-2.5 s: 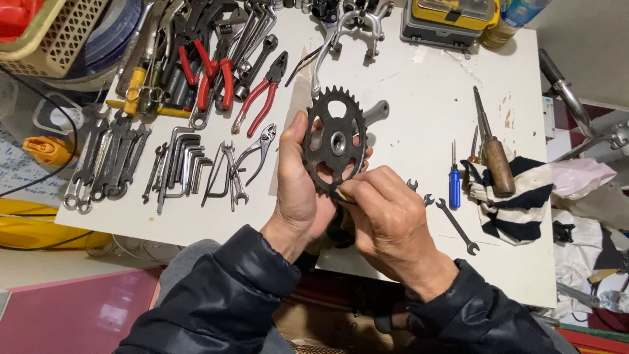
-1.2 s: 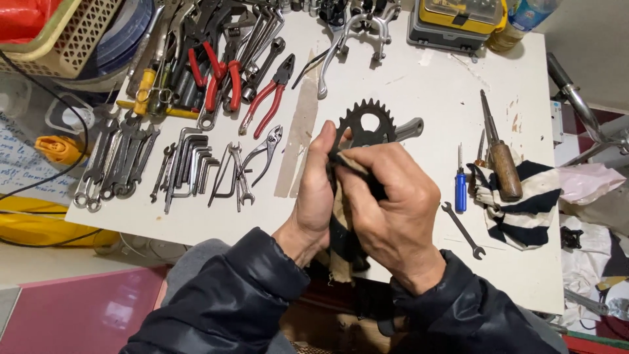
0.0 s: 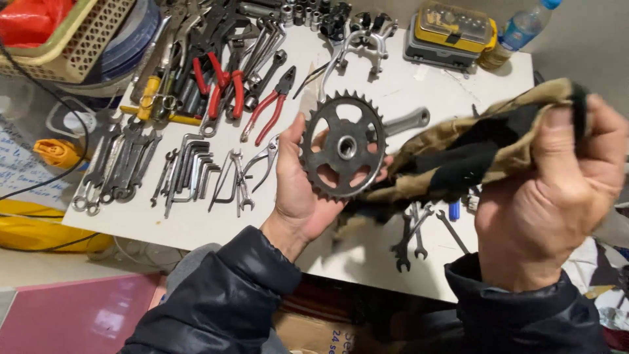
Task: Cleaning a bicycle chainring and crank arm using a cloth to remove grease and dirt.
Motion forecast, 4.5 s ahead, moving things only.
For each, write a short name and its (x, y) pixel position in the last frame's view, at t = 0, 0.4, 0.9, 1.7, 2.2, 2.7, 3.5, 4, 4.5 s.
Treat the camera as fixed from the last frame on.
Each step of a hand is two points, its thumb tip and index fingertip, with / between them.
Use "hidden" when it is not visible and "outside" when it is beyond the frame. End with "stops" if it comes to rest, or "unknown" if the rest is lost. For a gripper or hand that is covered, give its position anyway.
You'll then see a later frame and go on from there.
bicycle chainring with crank arm: (346, 148) (372, 135) (370, 144) (358, 182) (352, 180) (354, 181) (357, 187) (357, 188) (355, 183)
black and tan cloth: (477, 148) (413, 152) (413, 159) (380, 184) (365, 195) (372, 191) (379, 187) (377, 189) (374, 197)
left hand: (297, 119)/(365, 119) (332, 134)/(361, 150) (328, 131)/(356, 161) (352, 142)/(395, 159) (346, 141)/(383, 162) (350, 145)/(392, 157) (357, 148)/(402, 165) (357, 148)/(400, 169) (348, 146)/(384, 159)
right hand: (565, 110)/(572, 100) (344, 172)/(341, 161) (347, 178)/(343, 167) (392, 144)/(392, 143) (365, 161)/(363, 157) (380, 157)/(375, 154) (389, 150)/(389, 156) (388, 155)/(387, 158) (379, 165)/(378, 163)

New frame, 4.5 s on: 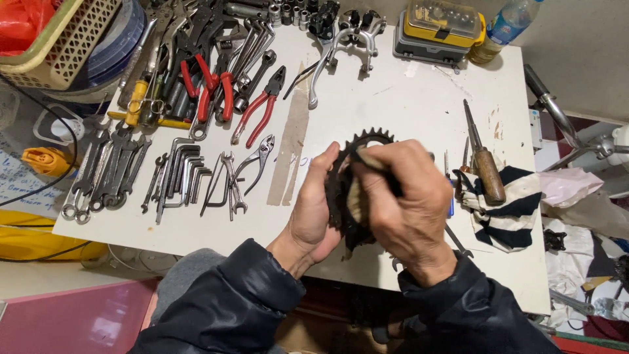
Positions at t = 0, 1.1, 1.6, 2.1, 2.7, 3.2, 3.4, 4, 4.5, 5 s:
bicycle chainring with crank arm: (342, 181) (377, 183) (375, 206) (370, 196) (354, 187) (349, 172) (345, 169) (353, 162) stops
black and tan cloth: (360, 195) (429, 163) (418, 156) (439, 160) (375, 199) (354, 199) (358, 198) (348, 186) (333, 204) (351, 196)
left hand: (334, 145)/(370, 156) (310, 149)/(386, 145) (336, 146)/(408, 177) (339, 143)/(392, 169) (338, 140)/(375, 163) (332, 138)/(365, 164) (328, 135)/(361, 163) (333, 137)/(369, 163) (330, 136)/(347, 169) (337, 142)/(361, 168)
right hand: (364, 163)/(363, 160) (434, 130)/(431, 122) (421, 138)/(421, 132) (465, 124)/(467, 117) (382, 179)/(373, 165) (356, 191)/(354, 187) (350, 185)/(350, 181) (352, 189)/(343, 182) (329, 198)/(329, 196) (344, 189)/(342, 186)

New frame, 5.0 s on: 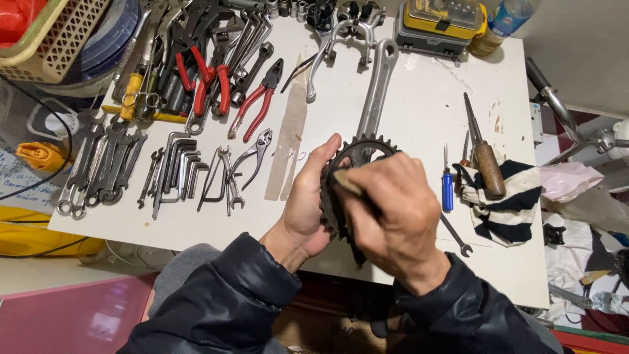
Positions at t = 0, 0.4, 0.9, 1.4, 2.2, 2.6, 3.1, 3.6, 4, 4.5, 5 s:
bicycle chainring with crank arm: (354, 161) (346, 184) (344, 187) (342, 187) (346, 185) (359, 181) (346, 187) (359, 192) (347, 194) (353, 195) (357, 197)
black and tan cloth: (352, 192) (364, 186) (359, 182) (353, 183) (369, 192) (427, 181) (368, 176) (391, 181) (358, 170) (377, 171) (382, 180)
left hand: (337, 136)/(362, 163) (339, 142)/(367, 161) (340, 144)/(356, 170) (335, 141)/(369, 171) (334, 140)/(375, 160) (319, 143)/(376, 146) (335, 152)/(361, 165) (325, 145)/(366, 162) (340, 152)/(355, 166) (343, 155)/(371, 164) (345, 155)/(374, 157)
right hand: (344, 185)/(342, 181) (362, 157)/(361, 154) (363, 173)/(354, 171) (354, 178)/(347, 174) (358, 180)/(353, 180) (461, 128)/(454, 128) (360, 167)/(357, 157) (393, 151)/(387, 156) (355, 162)/(359, 159) (374, 161)/(370, 159) (383, 156)/(382, 161)

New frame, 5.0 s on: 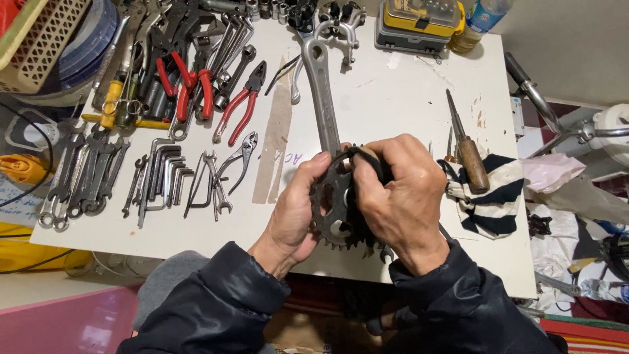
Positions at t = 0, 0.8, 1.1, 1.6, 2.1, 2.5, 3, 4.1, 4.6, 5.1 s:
bicycle chainring with crank arm: (340, 195) (341, 195) (332, 198) (333, 184) (335, 190) (340, 194) (337, 194) (340, 200) (329, 188) (331, 185)
black and tan cloth: (364, 177) (365, 172) (343, 174) (380, 175) (372, 166) (375, 167) (375, 174) (385, 196) (382, 183) (430, 147)
left hand: (326, 154)/(355, 155) (330, 157)/(347, 167) (324, 155)/(342, 171) (293, 136)/(340, 140) (304, 144)/(342, 148) (311, 150)/(348, 152) (307, 146)/(344, 154) (314, 154)/(344, 158) (295, 145)/(339, 154) (293, 143)/(341, 149)
right hand: (364, 153)/(363, 158) (364, 158)/(363, 163) (340, 169)/(337, 168) (361, 172)/(359, 158) (355, 162)/(352, 151) (358, 161)/(356, 155) (354, 169)/(352, 154) (350, 163)/(371, 169) (371, 202)/(363, 154) (453, 135)/(443, 128)

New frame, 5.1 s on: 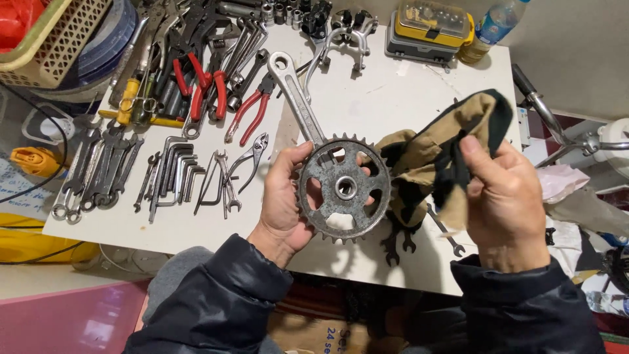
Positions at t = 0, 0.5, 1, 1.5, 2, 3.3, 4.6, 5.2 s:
bicycle chainring with crank arm: (344, 187) (342, 196) (345, 199) (358, 204) (356, 210) (352, 201) (356, 199) (354, 194)
black and tan cloth: (442, 152) (378, 196) (377, 191) (411, 161) (373, 185) (399, 175) (416, 181) (416, 175)
left hand: (309, 144)/(355, 152) (319, 150)/(356, 153) (324, 148)/(358, 161) (331, 152)/(363, 162) (338, 163)/(368, 169) (321, 155)/(353, 150) (323, 157)/(353, 152) (317, 154)/(347, 156)
right hand: (466, 142)/(456, 135) (370, 204)/(363, 167) (367, 191)/(353, 162) (406, 148)/(399, 147) (371, 188)/(369, 181) (382, 168)/(379, 155) (422, 154)/(402, 159) (426, 144)/(414, 140)

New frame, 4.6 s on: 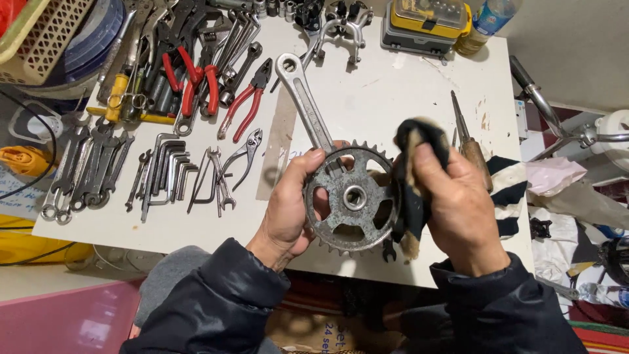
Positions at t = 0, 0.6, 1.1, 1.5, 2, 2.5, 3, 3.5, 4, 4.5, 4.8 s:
bicycle chainring with crank arm: (352, 196) (349, 191) (355, 195) (351, 191) (352, 190) (358, 197) (352, 190) (358, 190) (351, 184) (339, 177) (347, 176)
black and tan cloth: (413, 177) (413, 171) (412, 162) (402, 185) (414, 175) (399, 176) (422, 167) (399, 168) (396, 180) (388, 186) (396, 184)
left hand: (317, 153)/(348, 147) (311, 150)/(342, 152) (318, 154)/(346, 157) (312, 150)/(341, 149) (319, 151)/(330, 143) (329, 160)/(313, 153) (316, 152)/(326, 139) (325, 152)/(334, 144) (315, 151)/(316, 137) (299, 146)/(272, 150) (303, 147)/(303, 135)
right hand: (418, 149)/(398, 155) (423, 139)/(411, 135) (403, 147)/(399, 125) (390, 175)/(387, 147) (418, 147)/(415, 129) (383, 176)/(384, 155) (430, 149)/(412, 138) (386, 159)/(388, 135) (383, 173)/(390, 143) (381, 187)/(387, 165) (381, 176)/(396, 148)

